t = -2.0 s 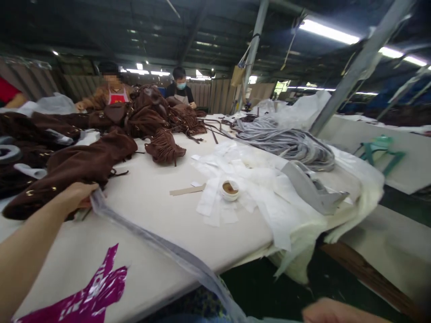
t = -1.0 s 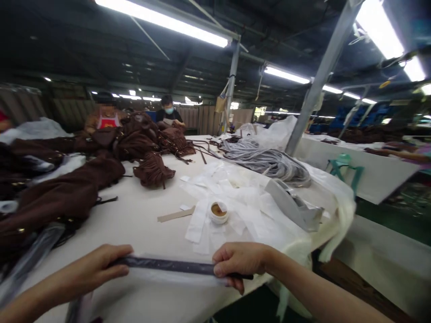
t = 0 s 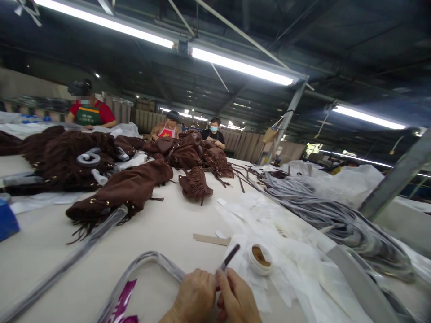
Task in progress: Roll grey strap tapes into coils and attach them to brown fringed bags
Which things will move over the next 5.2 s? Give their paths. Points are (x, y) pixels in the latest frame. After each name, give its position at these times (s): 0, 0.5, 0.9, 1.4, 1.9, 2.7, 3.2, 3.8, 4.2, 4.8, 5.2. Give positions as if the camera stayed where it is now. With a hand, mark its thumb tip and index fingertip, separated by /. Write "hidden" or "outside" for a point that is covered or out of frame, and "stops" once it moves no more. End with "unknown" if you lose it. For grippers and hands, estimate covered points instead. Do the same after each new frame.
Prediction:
grey plastic-sleeved strap: (155, 257) (144, 271) (144, 277) (148, 279) (146, 279) (155, 285) (204, 288) (211, 288) (210, 283) (206, 282) (202, 280)
left hand: (209, 289)/(212, 287) (200, 287)/(200, 292) (202, 294)/(201, 298) (206, 290)/(212, 286) (200, 281)/(204, 282) (199, 282)/(203, 286) (199, 295)/(205, 293) (207, 296)/(209, 294) (204, 296)/(206, 296) (199, 294)/(201, 295) (192, 291)/(196, 290)
right hand: (216, 270)/(215, 288) (220, 271)/(213, 276) (221, 264)/(215, 260) (210, 263)/(212, 269) (215, 282)/(199, 256) (216, 283)/(208, 281) (210, 302)/(211, 306) (217, 303)/(212, 306) (217, 299)/(211, 299) (210, 294)/(207, 300) (206, 292)/(206, 297)

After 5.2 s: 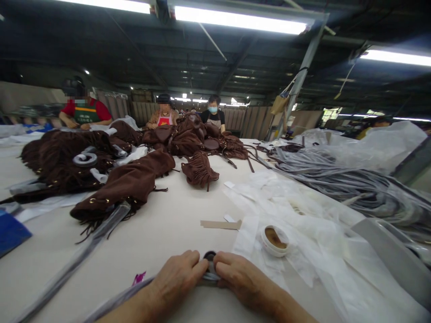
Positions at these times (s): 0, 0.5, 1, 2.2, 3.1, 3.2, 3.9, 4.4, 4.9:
grey plastic-sleeved strap: (210, 268) (207, 259) (202, 248) (204, 251) (204, 250) (204, 250) (204, 250) (207, 256) (205, 243)
left hand: (201, 279)/(205, 277) (198, 270)/(204, 270) (197, 269)/(203, 268) (195, 265)/(198, 261) (196, 268)/(202, 267) (196, 267)/(201, 267) (193, 265)/(201, 266) (202, 260)/(207, 254) (208, 256)/(210, 255)
right hand: (216, 280)/(216, 285) (215, 266)/(212, 273) (210, 257)/(205, 258) (211, 260)/(211, 269) (217, 263)/(200, 248) (216, 261)/(199, 238) (206, 244)/(204, 247) (203, 238)/(205, 243) (212, 258)/(199, 249)

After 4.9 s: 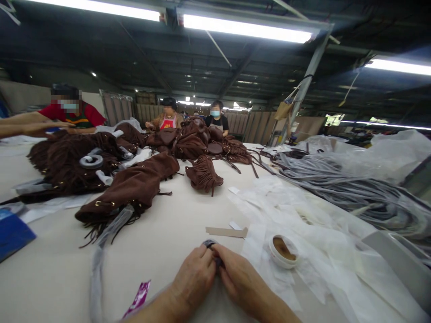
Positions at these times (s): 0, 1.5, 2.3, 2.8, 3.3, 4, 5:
left hand: (215, 266)/(217, 264) (210, 267)/(211, 265) (216, 266)/(219, 275) (211, 269)/(219, 266) (209, 274)/(217, 273) (211, 279)/(215, 277) (212, 277)/(212, 271)
right hand: (221, 269)/(207, 258) (222, 265)/(217, 269) (222, 269)/(217, 271) (225, 265)/(218, 271) (225, 271)/(220, 274) (223, 279)/(217, 277) (218, 274)/(214, 278)

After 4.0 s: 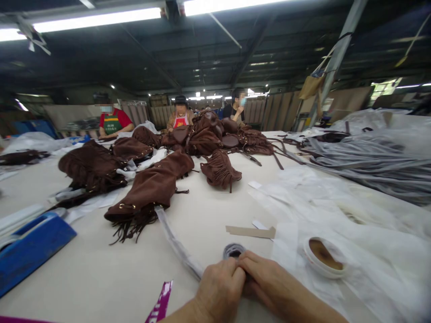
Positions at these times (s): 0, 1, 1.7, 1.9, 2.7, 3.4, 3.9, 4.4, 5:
grey plastic-sleeved strap: (234, 255) (229, 252) (229, 255) (228, 251) (221, 247) (225, 256) (208, 205) (199, 207) (199, 210)
brown fringed bag: (143, 196) (143, 196) (152, 206) (157, 212) (164, 220) (169, 223) (152, 217) (147, 221) (147, 221)
cardboard strip: (251, 232) (251, 232) (251, 232) (251, 232) (251, 232) (251, 232) (242, 232) (239, 234) (223, 224)
left hand: (235, 283)/(239, 281) (236, 280)/(236, 274) (229, 277)/(232, 273) (230, 275)/(233, 270) (226, 271)/(229, 271) (224, 274)/(223, 275) (208, 214)/(211, 216) (200, 211)/(202, 213) (199, 216)/(201, 219)
right hand: (249, 285)/(241, 282) (242, 278)/(238, 282) (242, 272)/(241, 278) (237, 271)/(234, 273) unknown

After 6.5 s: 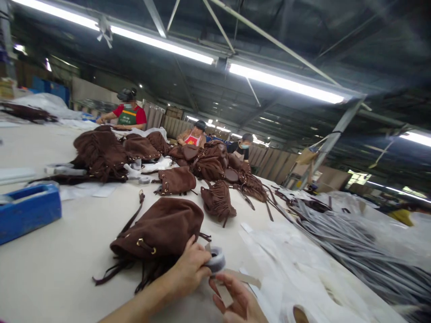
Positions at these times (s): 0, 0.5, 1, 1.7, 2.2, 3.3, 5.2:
grey plastic-sleeved strap: (215, 259) (213, 275) (213, 278) (215, 280) (218, 282) (218, 277) hidden
cardboard strip: (222, 289) (212, 280) (211, 281) (215, 283) (217, 284) (215, 296) hidden
left hand: (209, 273)/(210, 276) (207, 289)/(212, 298) (206, 287)/(215, 282) (211, 286)/(214, 283) (215, 284)/(212, 293) (209, 287)/(212, 296) unknown
right hand: (225, 311)/(217, 279) (217, 289)/(213, 295) (216, 280)/(219, 287) (219, 276)/(216, 288) (219, 279)/(217, 284) (223, 297)/(210, 298) outside

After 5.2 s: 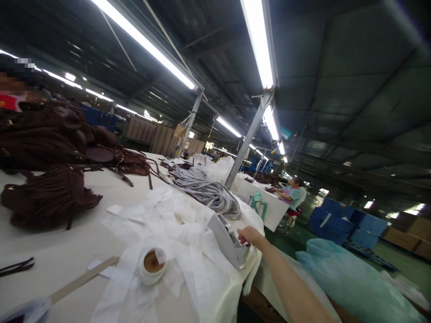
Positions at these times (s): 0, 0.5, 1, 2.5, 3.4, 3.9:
right hand: (234, 232)/(237, 234) (251, 239)/(251, 239) outside outside/(24, 309) outside/(22, 303) outside/(20, 302)

